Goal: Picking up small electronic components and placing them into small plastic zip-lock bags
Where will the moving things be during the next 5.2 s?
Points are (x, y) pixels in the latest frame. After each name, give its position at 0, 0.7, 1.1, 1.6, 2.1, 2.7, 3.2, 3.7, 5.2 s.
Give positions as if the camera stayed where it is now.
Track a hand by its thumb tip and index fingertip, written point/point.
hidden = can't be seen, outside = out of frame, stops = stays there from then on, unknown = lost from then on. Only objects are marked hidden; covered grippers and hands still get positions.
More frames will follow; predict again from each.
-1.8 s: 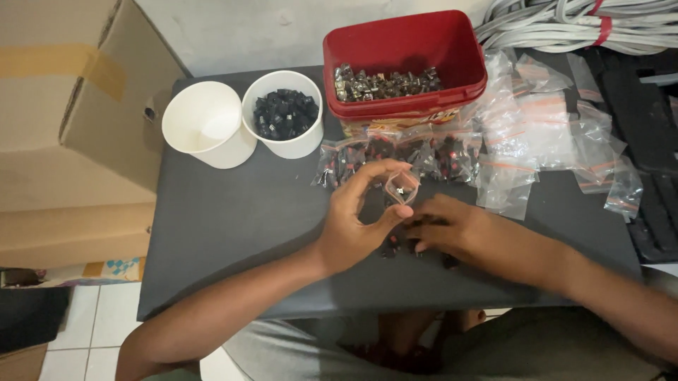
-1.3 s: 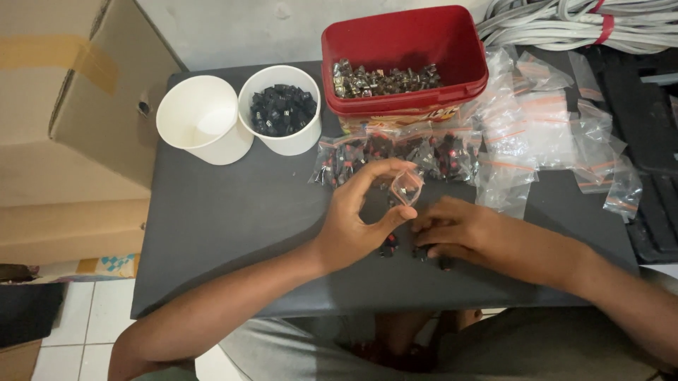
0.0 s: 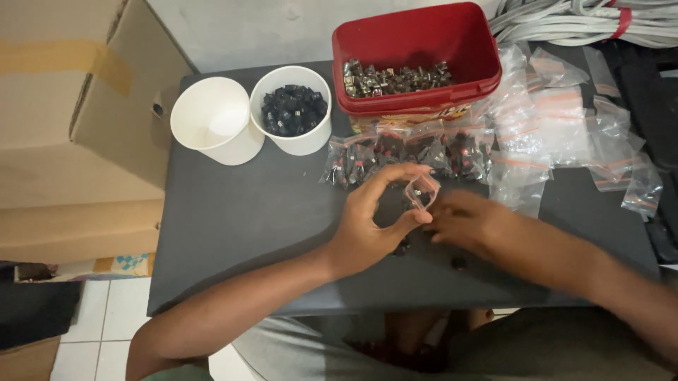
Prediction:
small clear zip-lock bag: (422, 193) (435, 207) (422, 195) (421, 196) (424, 196) (428, 208) (432, 204) (428, 203) (424, 200)
small black and red switch: (402, 247) (402, 247) (402, 247) (425, 223) (453, 194) (426, 207) (434, 198) hidden hidden
small black switch: (459, 262) (459, 262) (459, 262) hidden hidden hidden (454, 188) hidden hidden
left hand: (428, 212)/(425, 173) (443, 232)/(442, 186) (429, 217)/(426, 175) (434, 216)/(423, 167) (431, 222)/(423, 172) (441, 232)/(432, 173) (442, 229)/(438, 178) (436, 219)/(439, 179) (438, 217)/(434, 155)
right hand: (446, 244)/(432, 243) (450, 211)/(451, 193) (461, 285)/(446, 241) (399, 260)/(399, 248) (468, 209)/(450, 177) (433, 216)/(430, 189) (457, 201)/(450, 173) (464, 223)/(428, 186) (438, 227)/(431, 209)

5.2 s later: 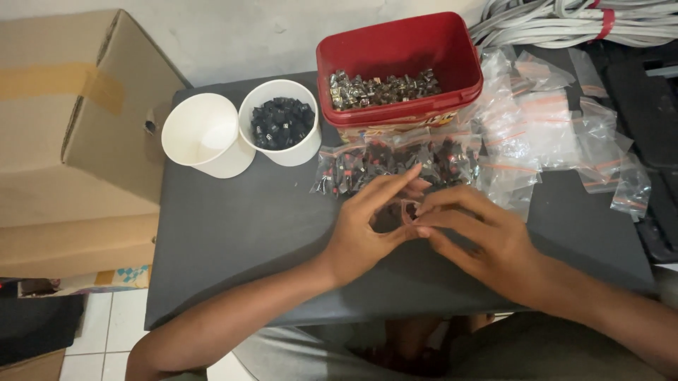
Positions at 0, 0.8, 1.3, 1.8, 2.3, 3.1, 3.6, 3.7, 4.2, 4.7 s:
small clear zip-lock bag: (409, 212) (419, 226) (425, 212) (426, 214) (428, 207) (429, 201) (428, 216) (429, 220) (431, 224) (432, 239)
left hand: (424, 228)/(417, 167) (418, 240)/(432, 236) (416, 227)/(440, 194) (417, 220)/(435, 192) (417, 214)/(427, 194) (413, 206)/(416, 198) (417, 218)/(413, 220) (417, 221)/(410, 223) (426, 227)/(421, 222) (425, 233)/(428, 231)
right hand: (425, 237)/(416, 220) (431, 239)/(424, 225) (444, 224)/(434, 207) (450, 213)/(433, 211) (439, 212)/(435, 191) (446, 208)/(444, 198) (445, 220)/(440, 211) (447, 222)/(444, 217) (448, 223)/(444, 222) (448, 245)/(436, 239)

